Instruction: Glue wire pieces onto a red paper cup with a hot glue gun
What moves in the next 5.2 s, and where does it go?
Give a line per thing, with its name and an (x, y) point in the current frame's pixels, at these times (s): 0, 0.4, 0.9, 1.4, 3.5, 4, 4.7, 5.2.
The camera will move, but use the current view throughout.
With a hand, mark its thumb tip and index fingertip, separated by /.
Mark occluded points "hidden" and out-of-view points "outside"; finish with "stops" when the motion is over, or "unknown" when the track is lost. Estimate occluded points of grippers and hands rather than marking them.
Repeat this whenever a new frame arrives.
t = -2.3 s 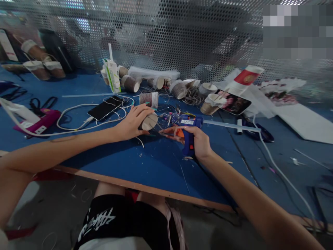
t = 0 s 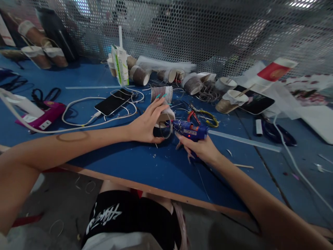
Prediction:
right hand: (173, 137)/(183, 143) (173, 138)/(187, 144) (174, 137)/(184, 139) (177, 137)/(183, 139) (177, 140)/(184, 141) (182, 143)/(188, 144) (179, 141)/(186, 145) (179, 140)/(187, 146)

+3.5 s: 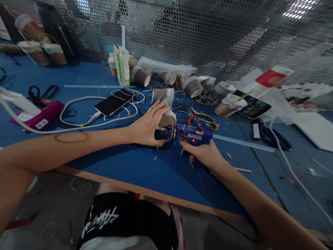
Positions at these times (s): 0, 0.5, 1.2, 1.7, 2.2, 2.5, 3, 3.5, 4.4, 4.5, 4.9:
blue hot glue gun: (196, 135) (195, 135) (195, 135) (195, 135) (195, 135) (194, 134) (195, 133) (205, 137) (224, 143) (226, 142) (221, 138)

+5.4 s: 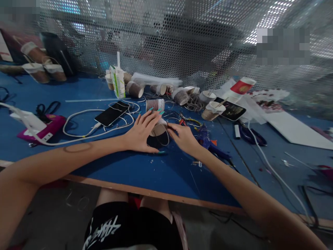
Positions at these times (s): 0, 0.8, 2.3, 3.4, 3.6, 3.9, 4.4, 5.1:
wire-wrapped paper cup: (159, 126) (151, 123) (142, 102) (153, 93) (154, 92) (151, 93) stops
wire-wrapped paper cup: (155, 106) (155, 106) (155, 106) (155, 106) (155, 106) (155, 106) (155, 105) (158, 117)
left hand: (158, 153)/(162, 115) (151, 139)/(155, 111) (144, 106)/(137, 92) unknown
right hand: (167, 128)/(161, 126) (188, 129)/(180, 121) (171, 131)/(174, 141) (169, 131)/(171, 137) (170, 130)/(171, 137) (170, 130)/(171, 136) (171, 129)/(173, 137) (174, 129)/(174, 129)

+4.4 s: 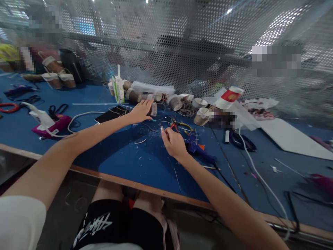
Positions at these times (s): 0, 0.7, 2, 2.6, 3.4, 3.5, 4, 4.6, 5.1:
wire-wrapped paper cup: (150, 109) (147, 118) (154, 133) (143, 122) (146, 124) (146, 123) (146, 123) (146, 126) (147, 126)
left hand: (153, 119)/(153, 100) (145, 127)/(141, 105) (147, 150)/(155, 123) (144, 129)/(147, 113) (145, 133)/(149, 115) (145, 133)/(149, 115) (144, 133)/(147, 114) (144, 135)/(150, 117) (144, 137)/(151, 117)
right hand: (161, 130)/(163, 137) (164, 131)/(164, 130) (152, 144)/(164, 123) (158, 136)/(164, 122) (151, 135)/(153, 139) (152, 135)/(152, 139) (154, 135)/(153, 141) (151, 139)/(153, 143) (148, 140)/(150, 140)

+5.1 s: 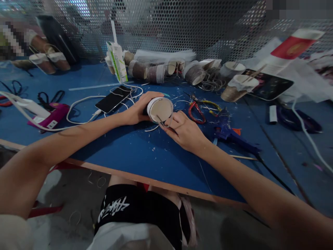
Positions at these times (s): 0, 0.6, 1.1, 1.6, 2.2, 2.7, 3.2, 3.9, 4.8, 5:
wire-wrapped paper cup: (159, 110) (160, 111) (160, 111) (160, 109) (158, 132) (158, 132) (158, 132) (158, 132) (156, 97) (166, 84)
left hand: (156, 123)/(164, 97) (157, 122)/(164, 97) (157, 122)/(164, 99) (156, 125)/(164, 96) (150, 139)/(172, 126) (155, 139)/(170, 129) (155, 140)/(168, 131) (155, 141)/(168, 131) (159, 108)/(156, 91) (166, 97)/(162, 80)
right hand: (161, 127)/(163, 126) (161, 127)/(163, 129) (162, 128)/(162, 132) (161, 135)/(165, 131) (179, 116)/(185, 125) (177, 116)/(187, 129) (176, 117)/(185, 130) (175, 117)/(182, 127) (184, 115)/(189, 134) (185, 114)/(184, 136)

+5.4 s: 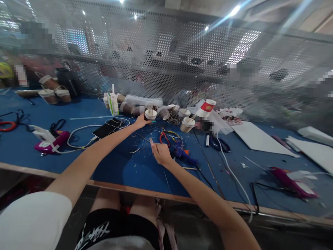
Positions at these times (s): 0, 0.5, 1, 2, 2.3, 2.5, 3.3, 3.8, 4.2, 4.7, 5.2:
red paper cup: (208, 106) (208, 106) (208, 106) (208, 106) (208, 106) (202, 109) (158, 130) (144, 133) (139, 131) (140, 133) (140, 136)
left hand: (153, 123)/(148, 114) (149, 125)/(144, 116) (139, 118)/(140, 119) (142, 122)/(140, 125) (144, 122)/(141, 124) (144, 121)/(141, 124) (144, 120)/(148, 115) (147, 141)/(143, 125) (141, 138)/(139, 121) (142, 138)/(142, 126) (136, 133)/(142, 129)
right hand: (150, 142)/(153, 155) (148, 143)/(151, 154) (144, 147)/(149, 153) unknown

